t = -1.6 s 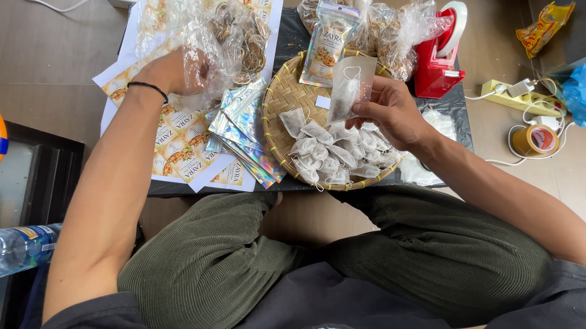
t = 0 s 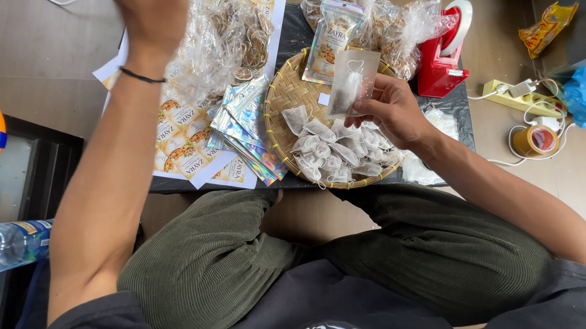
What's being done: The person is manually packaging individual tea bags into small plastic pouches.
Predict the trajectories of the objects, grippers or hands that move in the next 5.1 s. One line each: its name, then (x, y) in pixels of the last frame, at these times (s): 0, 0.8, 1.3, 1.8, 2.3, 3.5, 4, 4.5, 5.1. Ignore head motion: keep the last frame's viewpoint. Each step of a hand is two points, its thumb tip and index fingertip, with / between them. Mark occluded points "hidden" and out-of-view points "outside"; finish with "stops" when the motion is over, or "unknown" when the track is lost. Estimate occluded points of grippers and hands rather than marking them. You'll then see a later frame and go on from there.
small clear pouch with tea bag: (353, 84) (342, 94) (338, 98) (339, 104) (338, 107) (329, 110) stops
dried citrus slice: hidden (337, 102) (337, 103) (341, 111) (363, 83) (348, 102) (344, 109) (341, 113) (334, 119)
right hand: (353, 106)/(349, 94) (338, 121)/(343, 118) (355, 104)/(346, 88) (350, 104)/(338, 107) (372, 88)/(373, 70) (349, 104)/(353, 99) (343, 111)/(346, 106) (344, 115)/(346, 106) (344, 116)/(339, 116)

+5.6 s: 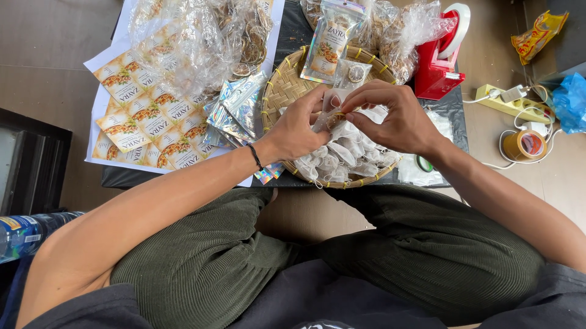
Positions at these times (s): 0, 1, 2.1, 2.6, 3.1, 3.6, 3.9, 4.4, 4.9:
left hand: (329, 130)/(342, 106) (321, 131)/(341, 98) (326, 133)/(337, 104) (325, 132)/(343, 110) (325, 130)/(344, 108) (325, 132)/(344, 108) (328, 126)/(345, 103) (327, 127)/(342, 107) (344, 128)/(348, 109)
right hand: (348, 115)/(343, 114) (342, 130)/(344, 124) (345, 125)/(345, 122) (345, 124)/(341, 119) (346, 117)/(342, 119) (347, 119)/(339, 118) (347, 111)/(339, 102) (345, 127)/(326, 107) (348, 127)/(327, 109)

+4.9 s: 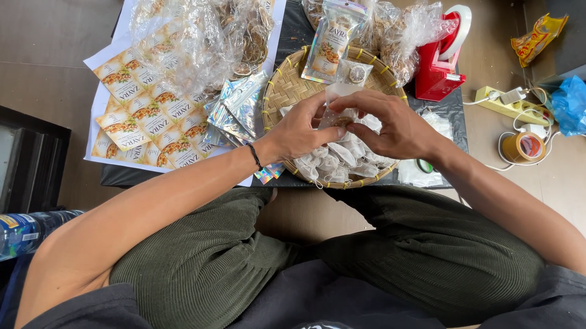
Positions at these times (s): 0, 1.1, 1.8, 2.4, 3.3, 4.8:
left hand: (345, 127)/(350, 109) (341, 116)/(342, 107) (345, 115)/(347, 109) (341, 108)/(348, 108) (329, 100)/(343, 102) (333, 104)/(349, 102)
right hand: (350, 127)/(329, 108) (348, 120)/(335, 102) (349, 122)/(337, 104) (348, 120)/(339, 103) (350, 107)/(352, 95) (354, 109)/(353, 104)

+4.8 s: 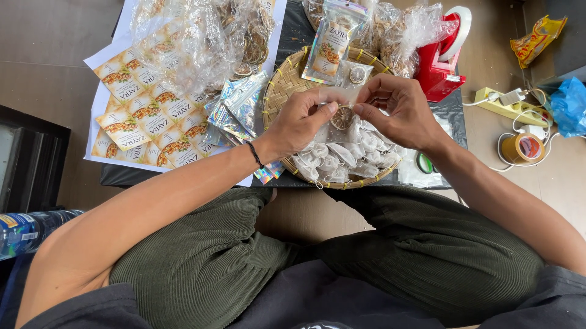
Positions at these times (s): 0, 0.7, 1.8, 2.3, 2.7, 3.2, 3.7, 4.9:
left hand: (333, 104)/(349, 102) (335, 102)/(352, 94) (324, 104)/(343, 102) (323, 103)/(336, 105) (324, 102)/(333, 107) (323, 106)/(338, 107) (330, 113)/(341, 105) (324, 104)/(335, 90)
right hand: (354, 109)/(353, 104) (355, 107)/(353, 99) (362, 103)/(360, 102) (362, 104)/(359, 106) (364, 105)/(358, 110) (365, 110)/(357, 111) (359, 112)/(358, 110) (355, 113)/(356, 119)

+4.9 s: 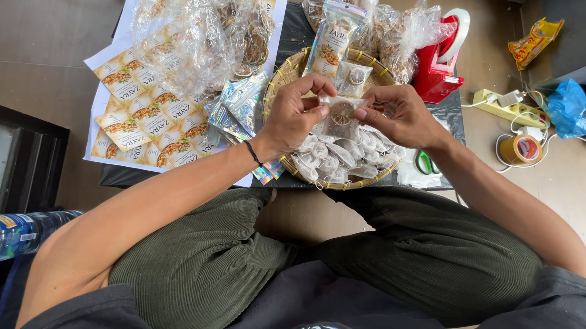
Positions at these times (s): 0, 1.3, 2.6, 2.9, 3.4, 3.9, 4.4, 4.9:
small clear pouch with tea bag: (342, 117) (344, 128) (347, 127) stops
dried citrus slice: (342, 113) (344, 128) stops
left hand: (325, 105)/(336, 91) (341, 116)/(347, 111) (345, 119)/(344, 113) stops
right hand: (355, 113)/(356, 119) (354, 122)/(350, 116) (483, 55)/(477, 59) (471, 58)/(466, 74) (460, 62)/(453, 74) (478, 69)/(483, 75) (485, 65)/(486, 82) (468, 79)/(468, 84)

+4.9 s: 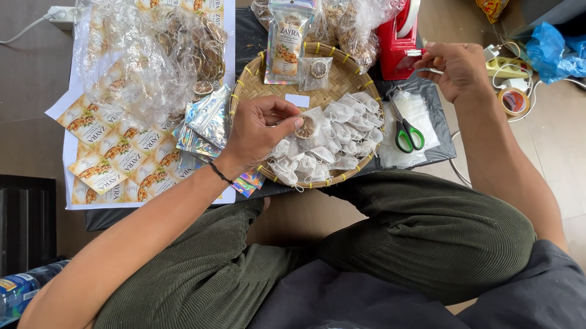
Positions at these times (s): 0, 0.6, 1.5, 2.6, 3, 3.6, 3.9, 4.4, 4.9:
piece of clear tape: (424, 44) (414, 58) (407, 64) (397, 66) (303, 98) (294, 113) (299, 116) (301, 113) hidden
left hand: (302, 122)/(299, 116) (302, 122)/(300, 116) (302, 121)/(300, 117) (299, 118)/(294, 114) (298, 118)/(291, 109) (297, 118)/(291, 112) (297, 120)/(293, 112) (298, 118)/(293, 112) (292, 114)/(294, 106)
right hand: (425, 51)/(426, 56) (420, 56)/(420, 60) (408, 67)/(411, 68) (398, 63)/(397, 64) (324, 132)/(341, 129) (305, 141)/(315, 133) (305, 131)/(320, 126) (302, 125)/(321, 120) (311, 117)/(329, 111)

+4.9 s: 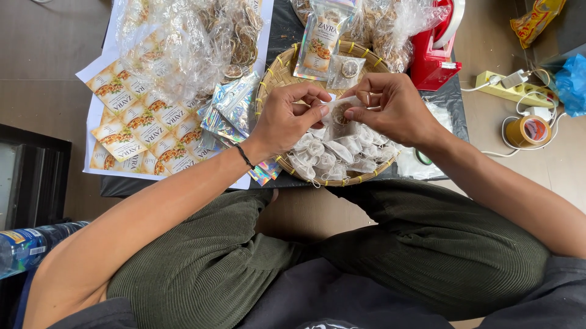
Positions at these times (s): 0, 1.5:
left hand: (326, 107)/(330, 100) (328, 124)/(335, 102)

